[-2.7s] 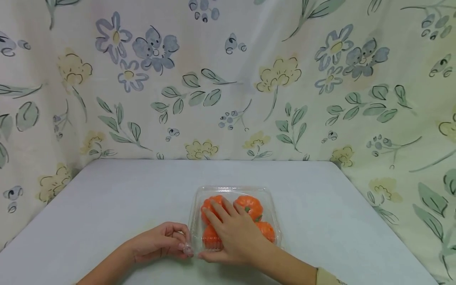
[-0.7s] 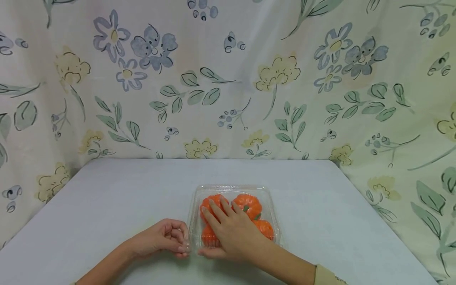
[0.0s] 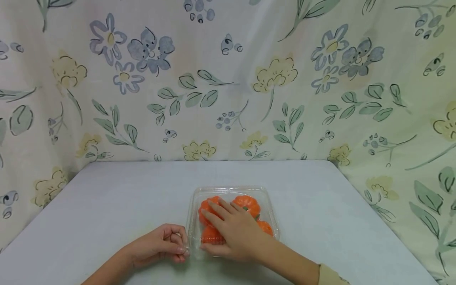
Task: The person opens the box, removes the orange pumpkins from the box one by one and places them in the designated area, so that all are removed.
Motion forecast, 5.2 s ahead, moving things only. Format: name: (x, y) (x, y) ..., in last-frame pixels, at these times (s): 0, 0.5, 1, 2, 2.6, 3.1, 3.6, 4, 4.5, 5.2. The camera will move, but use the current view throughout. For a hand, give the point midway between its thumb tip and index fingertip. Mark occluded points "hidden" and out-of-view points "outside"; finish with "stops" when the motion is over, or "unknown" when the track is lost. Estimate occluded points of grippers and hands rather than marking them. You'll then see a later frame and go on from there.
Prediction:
left hand: (183, 249) (182, 246) (183, 243) (184, 235) stops
right hand: (200, 230) (209, 225) (217, 227) (244, 223) (257, 223) (268, 224) (276, 221) (279, 223) (280, 234) (286, 246)

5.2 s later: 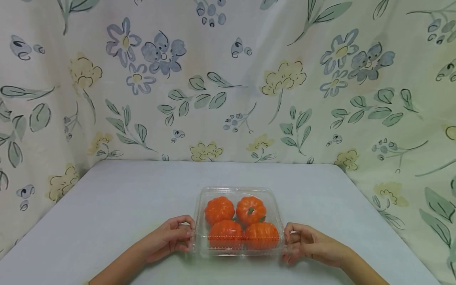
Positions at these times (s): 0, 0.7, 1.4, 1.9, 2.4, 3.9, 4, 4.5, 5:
left hand: (191, 234) (191, 233) (191, 233) (191, 233) (191, 233) (191, 231) (192, 231) (194, 223) (195, 217)
right hand: (292, 248) (290, 250) (290, 251) (289, 251) (290, 251) (291, 235) (291, 234) (291, 227) (291, 218)

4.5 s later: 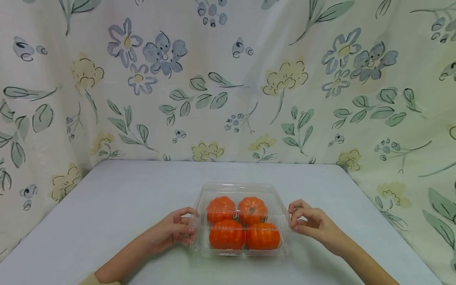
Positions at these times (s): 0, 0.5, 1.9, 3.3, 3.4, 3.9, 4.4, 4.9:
clear plastic clamshell box: (241, 219) (240, 218) (240, 215) (240, 206) stops
left hand: (195, 223) (196, 217) (198, 210) stops
right hand: (293, 227) (292, 219) (284, 197) (276, 179) (276, 177) (273, 173) stops

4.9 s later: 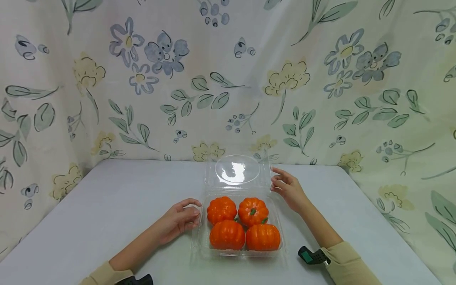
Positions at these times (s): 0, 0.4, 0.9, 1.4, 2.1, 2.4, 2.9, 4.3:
right hand: (272, 174) (272, 176) (271, 179) (271, 181) (272, 179) (272, 179) (271, 180) (256, 204)

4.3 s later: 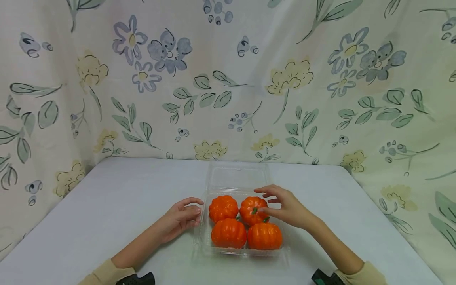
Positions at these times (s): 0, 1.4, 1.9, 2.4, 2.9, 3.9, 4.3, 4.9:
small orange pumpkin: (254, 211) (254, 211) (254, 210) (253, 208) (253, 205) (259, 196) (264, 191) (266, 188)
right hand: (258, 203) (250, 211) (249, 212) (250, 209) (251, 206) (258, 196) (264, 190) (267, 185)

